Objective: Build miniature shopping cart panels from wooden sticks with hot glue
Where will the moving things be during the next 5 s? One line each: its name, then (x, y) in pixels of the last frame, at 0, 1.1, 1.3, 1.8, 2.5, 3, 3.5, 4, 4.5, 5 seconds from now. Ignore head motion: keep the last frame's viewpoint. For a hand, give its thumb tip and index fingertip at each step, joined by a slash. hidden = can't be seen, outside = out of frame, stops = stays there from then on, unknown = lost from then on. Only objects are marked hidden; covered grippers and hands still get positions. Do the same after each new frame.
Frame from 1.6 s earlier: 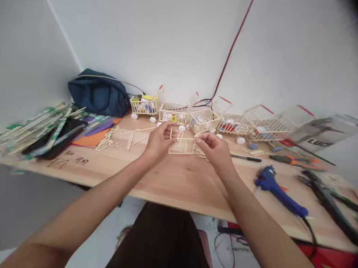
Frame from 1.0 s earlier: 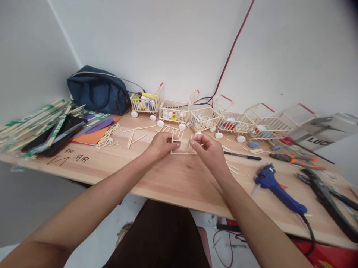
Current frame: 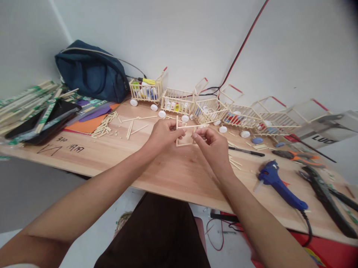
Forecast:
ladder-like wooden stick panel: (190, 136) (190, 135) (190, 135) (191, 135) (192, 136) (191, 136) (191, 131) (188, 122) (191, 124) (191, 125)
left hand: (186, 131)/(183, 134) (187, 130)/(184, 135) (187, 130)/(185, 133) (188, 130)/(185, 134) (187, 133)/(186, 135) (187, 134)/(184, 137) (186, 127)/(183, 130) (179, 118)/(178, 121) (181, 121)/(181, 122) (182, 121)/(181, 123)
right hand: (195, 135)/(194, 136) (192, 136)/(191, 137) (192, 136)/(191, 137) (192, 135)/(192, 137) (192, 136)/(192, 139) (192, 137)/(193, 139) (219, 122)/(217, 133) (208, 123)/(201, 131) (194, 132)/(194, 139) (197, 130)/(196, 135)

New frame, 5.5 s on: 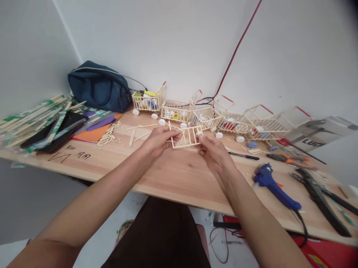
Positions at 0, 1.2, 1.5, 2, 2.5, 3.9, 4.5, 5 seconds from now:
ladder-like wooden stick panel: (186, 137) (185, 137) (185, 138) (185, 137) (188, 135) (188, 136) (193, 132) (201, 127)
left hand: (182, 132)/(179, 134) (188, 137)/(183, 136) (188, 138)/(183, 137) (187, 138)/(183, 136) (177, 119)/(179, 129) (186, 133)/(182, 142) (184, 138)/(182, 141) (184, 127)/(181, 135)
right hand: (198, 136)/(196, 139) (195, 137)/(194, 140) (195, 137)/(193, 140) (195, 137)/(194, 140) (198, 135)/(198, 138) (200, 136)/(199, 137) (204, 133)/(202, 134) (212, 131)/(210, 131)

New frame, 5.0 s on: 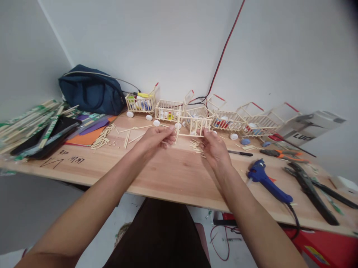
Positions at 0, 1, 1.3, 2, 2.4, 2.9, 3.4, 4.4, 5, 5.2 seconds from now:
ladder-like wooden stick panel: (193, 127) (193, 128) (194, 128) (198, 126) (199, 125) (208, 122) (206, 123) (203, 122) (206, 122) (201, 124)
left hand: (176, 127)/(175, 136) (186, 144)/(181, 148) (185, 144)/(182, 148) (174, 138)/(169, 142) (175, 134)/(175, 137) (170, 129)/(166, 131) (163, 125)/(162, 126) (173, 128)/(172, 131) (145, 112)/(145, 113) (156, 121)/(149, 108)
right hand: (204, 130)/(203, 130) (202, 130)/(201, 131) (203, 129)/(203, 130) (207, 127)/(206, 129) (208, 127)/(208, 129) (218, 125)/(218, 126) (215, 125)/(215, 127) (212, 126)/(212, 128) (216, 125)/(216, 127) (210, 126)/(211, 128)

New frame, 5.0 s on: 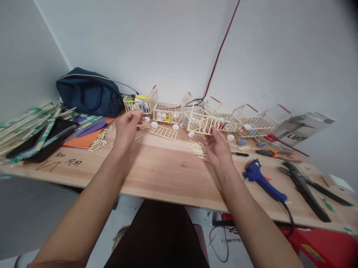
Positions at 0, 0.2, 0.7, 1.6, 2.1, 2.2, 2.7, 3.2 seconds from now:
ladder-like wooden stick panel: (203, 124) (198, 125) (188, 130) (179, 131) (177, 131) (176, 132) (177, 139) (172, 129)
left hand: (143, 114)/(143, 115) (154, 123)/(147, 110) (173, 130)/(172, 130) (169, 127)/(167, 129) (167, 127)/(165, 128) (167, 127)/(165, 129) (169, 133)/(164, 136) (162, 126)/(161, 128)
right hand: (212, 127)/(212, 129) (207, 128)/(207, 129) (198, 131)/(196, 132) (194, 134)/(191, 136) (195, 133)/(192, 134) (195, 133)/(192, 134) (207, 128)/(203, 131) (187, 144)/(183, 147)

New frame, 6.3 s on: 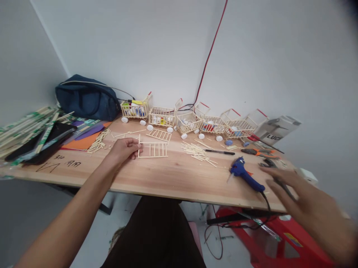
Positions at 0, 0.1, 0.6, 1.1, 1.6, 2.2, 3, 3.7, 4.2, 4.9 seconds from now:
ladder-like wooden stick panel: (153, 150) (153, 150) (154, 151) (154, 151) (160, 147) (172, 140) (180, 139) (175, 142) stops
short wooden stick: hidden hidden (208, 160) (204, 151) (182, 144) (184, 146) hidden hidden hidden hidden
left hand: (146, 146)/(141, 146) (146, 147)/(142, 144) (145, 148)/(142, 146) (146, 148)/(142, 149) (150, 144)/(146, 143) (162, 135)/(159, 136) (169, 136)/(170, 136) (171, 136)/(168, 139) (173, 144)/(169, 141) (174, 145)/(169, 143)
right hand: (259, 180)/(252, 175) (241, 170)/(235, 169) (214, 163)/(215, 166) (206, 153)/(204, 152) (184, 143)/(184, 146) (185, 141)/(182, 144) (185, 139)/(186, 143) (183, 142)/(183, 146) (181, 143)/(182, 146) (181, 144)/(181, 146)

